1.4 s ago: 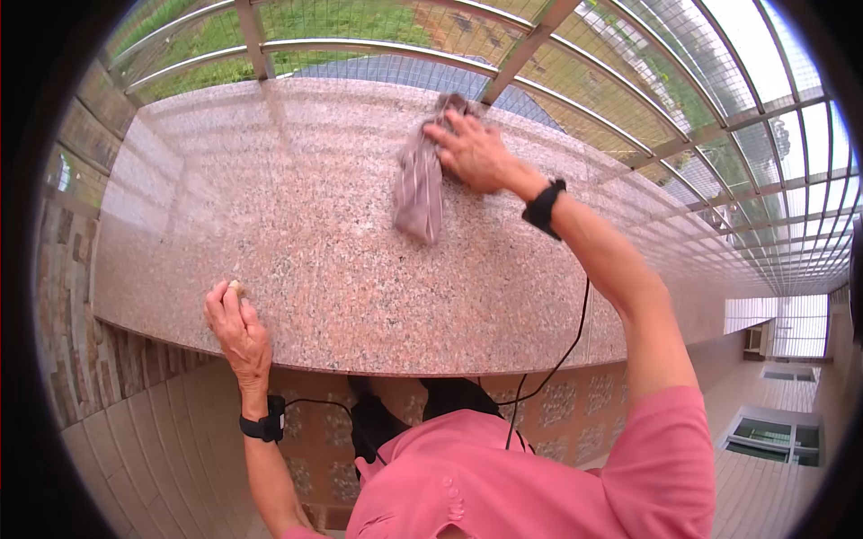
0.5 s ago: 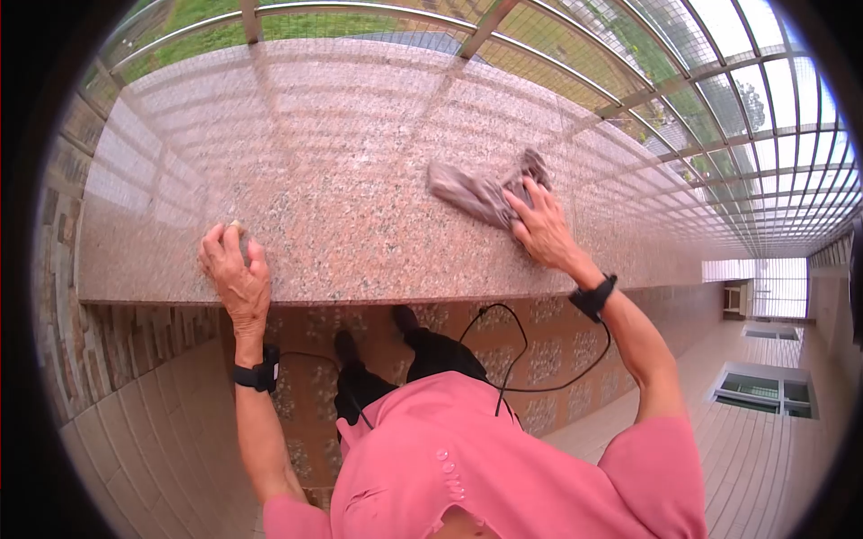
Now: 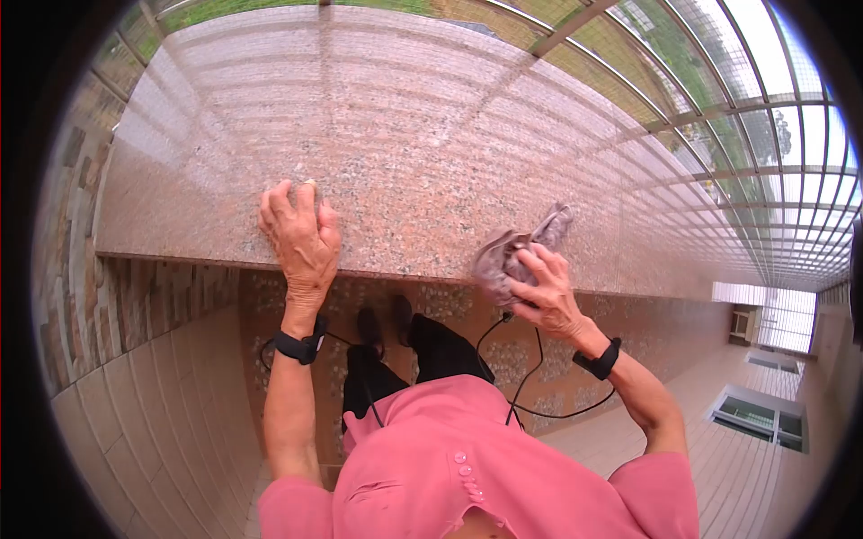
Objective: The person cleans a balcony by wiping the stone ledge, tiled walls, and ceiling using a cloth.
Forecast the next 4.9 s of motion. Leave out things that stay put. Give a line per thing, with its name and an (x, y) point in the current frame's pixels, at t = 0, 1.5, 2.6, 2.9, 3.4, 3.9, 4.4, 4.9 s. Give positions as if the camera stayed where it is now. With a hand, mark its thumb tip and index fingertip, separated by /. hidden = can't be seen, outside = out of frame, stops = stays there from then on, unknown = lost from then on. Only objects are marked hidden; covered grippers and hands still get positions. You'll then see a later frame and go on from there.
mauve striped cleaning cloth: (516, 259) (261, 218) (276, 25) (272, 13) (223, 63) (213, 28) (190, 45) (180, 40)
left hand: (322, 205)/(309, 182) (154, 222)/(159, 206) (177, 201)/(165, 186) (173, 203)/(162, 187) stops
right hand: (516, 303)/(507, 280) (269, 271)/(222, 246) (265, 39)/(262, 23) (256, 19)/(263, 4) (224, 77)/(212, 63) (202, 39)/(209, 24) (180, 59)/(180, 44) (166, 50)/(171, 36)

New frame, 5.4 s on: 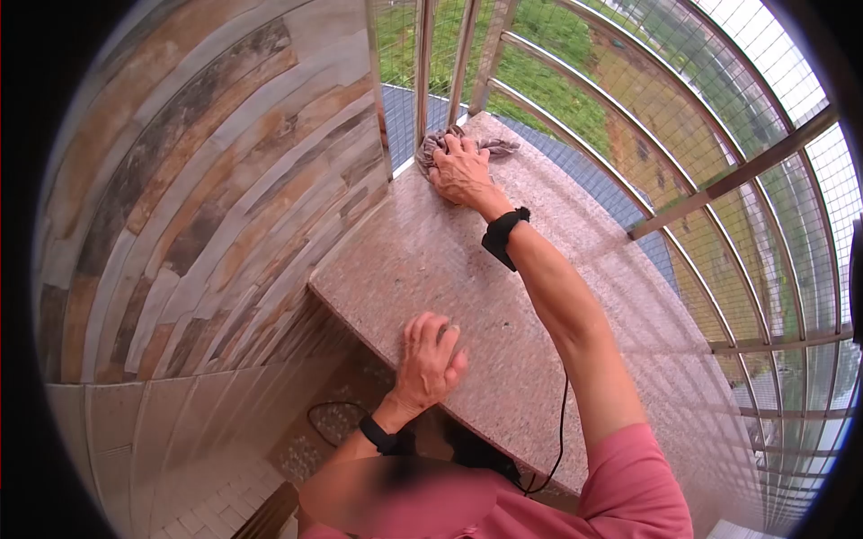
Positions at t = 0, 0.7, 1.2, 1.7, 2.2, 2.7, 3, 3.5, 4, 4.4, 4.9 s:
mauve striped cleaning cloth: (454, 152) (401, 219) (384, 232) (369, 330) (444, 241) (468, 150) (479, 153) (493, 250) (466, 362) (554, 249) (555, 197)
left hand: (462, 353)/(454, 324) (453, 350)/(448, 333) (357, 413)/(363, 405) (315, 380)/(327, 366) (374, 269)/(366, 253) (366, 266)/(362, 252) (368, 268)/(363, 254) (378, 269)/(367, 252) (383, 277)/(375, 256) stops
right hand: (430, 171)/(434, 156) (389, 251)/(387, 229) (372, 268)/(371, 243) (383, 376)/(372, 360) (455, 228)/(460, 211) (480, 130)/(480, 115) (498, 146)/(482, 134) (494, 269)/(486, 246) (477, 384)/(456, 359) (574, 243)/(569, 220) (558, 179)/(562, 173)

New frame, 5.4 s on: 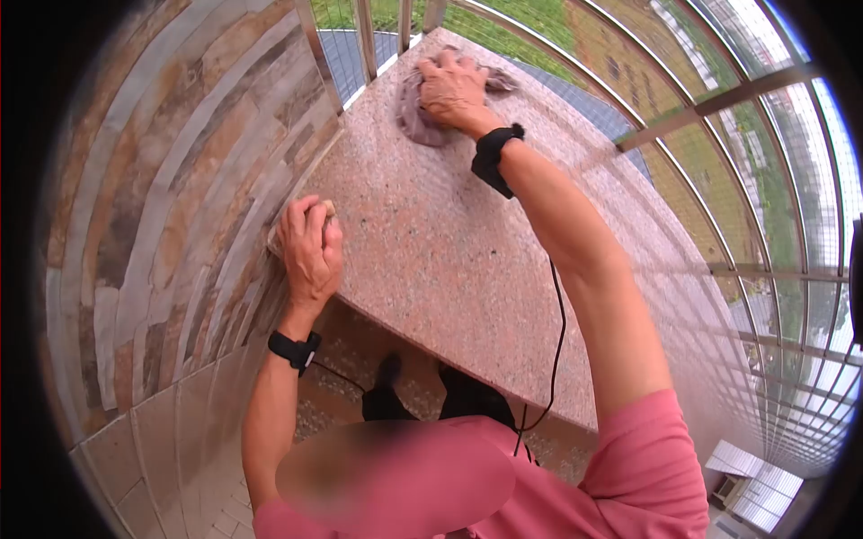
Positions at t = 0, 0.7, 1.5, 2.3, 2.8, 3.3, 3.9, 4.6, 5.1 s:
mauve striped cleaning cloth: (438, 97) (364, 245) (492, 339) (646, 433) (642, 439) (607, 415) (517, 379) (399, 287) (324, 233)
left hand: (333, 222)/(328, 204) (308, 213)/(316, 197) (451, 392)/(436, 361) (604, 469)/(622, 457) (602, 463)/(604, 454) (520, 445)/(519, 440) (486, 430)/(484, 426) (425, 399)/(428, 396) (386, 390)/(386, 385)
right hand: (428, 77)/(419, 64) (331, 256)/(325, 222) (441, 370)/(433, 348) (624, 447)/(627, 440) (616, 454)/(632, 438) (570, 420)/(599, 397) (490, 411)/(505, 376) (369, 315)/(365, 267) (293, 263)/(295, 206)

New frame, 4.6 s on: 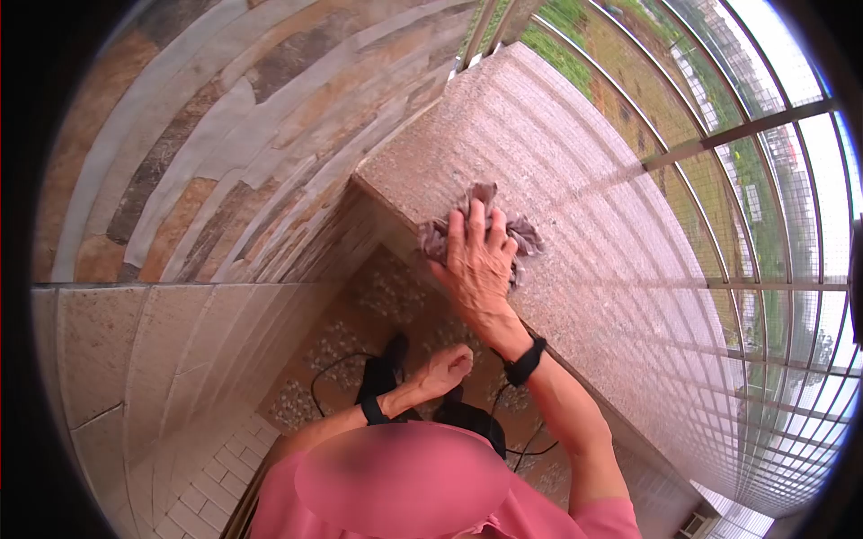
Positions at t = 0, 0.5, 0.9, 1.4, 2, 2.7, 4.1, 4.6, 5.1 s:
mauve striped cleaning cloth: (479, 234) (418, 175) (413, 166) (451, 128) (480, 81) (562, 102) (638, 213) (533, 175) (516, 266)
left hand: (466, 360)/(468, 358) (429, 347)/(429, 343) (424, 336)/(425, 332) (439, 261)/(443, 247) (468, 203)/(468, 180) (466, 202)/(467, 182) (470, 204)/(471, 185) (474, 195)/(463, 168) (462, 184)/(453, 158)
right hand: (438, 260)/(456, 208) (372, 199)/(397, 144) (367, 179)/(392, 137) (445, 109)/(465, 93) (475, 65)/(493, 52) (572, 103)/(581, 91) (635, 214)/(642, 197) (518, 176)/(526, 151) (498, 287)/(500, 260)

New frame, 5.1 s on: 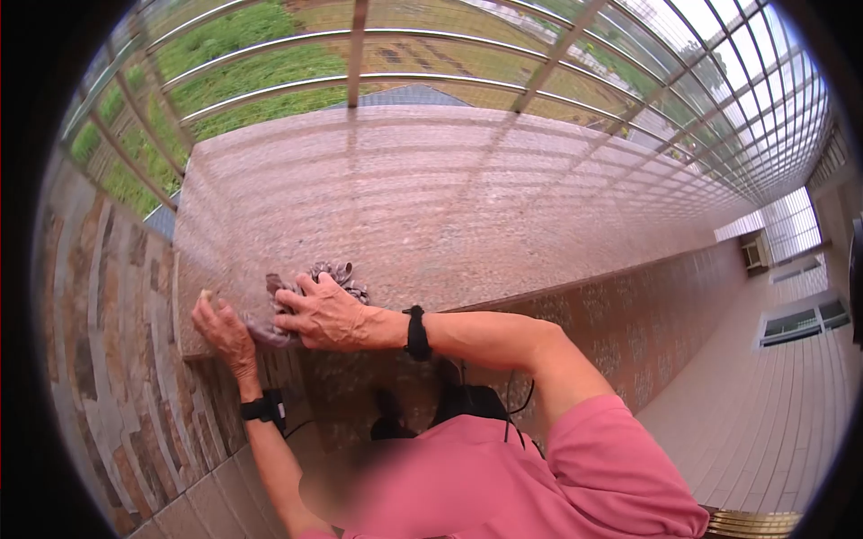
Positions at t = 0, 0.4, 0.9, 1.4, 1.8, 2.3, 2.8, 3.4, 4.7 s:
mauve striped cleaning cloth: (307, 299) (434, 206) (562, 155) (619, 207) (582, 231) (441, 267) (370, 319) (440, 263) (424, 249)
left hand: (220, 298)/(204, 289) (217, 300)/(208, 293) (207, 306)/(195, 298) (212, 302)/(200, 294) (218, 297)/(207, 289) (224, 292)/(214, 290) (222, 292)/(212, 291) (220, 295)/(209, 294) (446, 274)/(449, 243)
right hand: (303, 331)/(279, 316) (447, 204)/(437, 187) (574, 155)/(572, 146) (622, 212)/(627, 205) (583, 241)/(587, 227) (441, 289)/(439, 262) (376, 324)/(359, 304) (511, 252)/(505, 238) (502, 260)/(496, 249)

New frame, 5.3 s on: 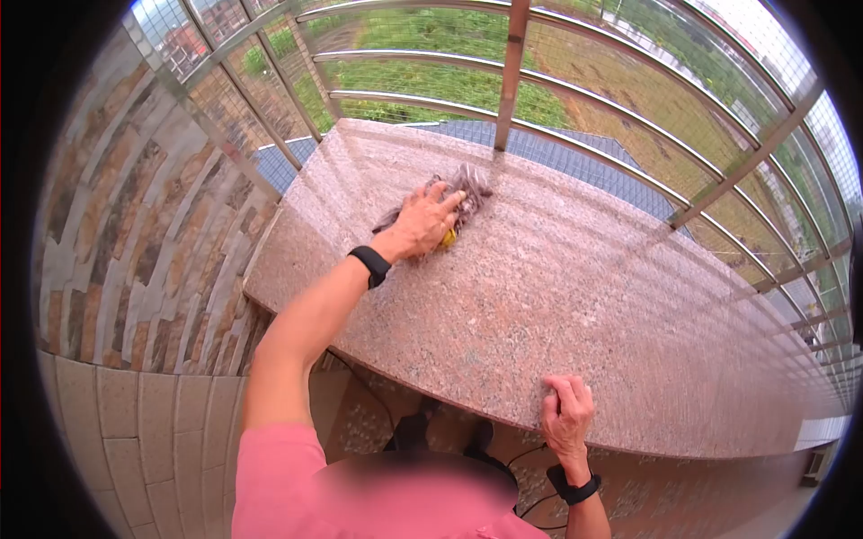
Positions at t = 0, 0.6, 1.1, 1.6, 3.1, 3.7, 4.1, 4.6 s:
mauve striped cleaning cloth: (441, 209) (353, 141) (311, 180) (281, 246) (274, 275) (270, 286) (274, 351) hidden
left hand: (452, 215)/(461, 191) (358, 140)/(353, 131) (317, 179)/(312, 169) (285, 248)/(284, 231) (283, 291)/(271, 268) (274, 299)/(268, 280) (258, 353)/(263, 345) unknown
right hand: (555, 392)/(550, 378) (557, 392)/(551, 379) (559, 389)/(552, 380) (556, 389)/(548, 380) (362, 275)/(363, 269) (400, 210)/(411, 213) (392, 214)/(397, 220) (394, 210)/(399, 211)

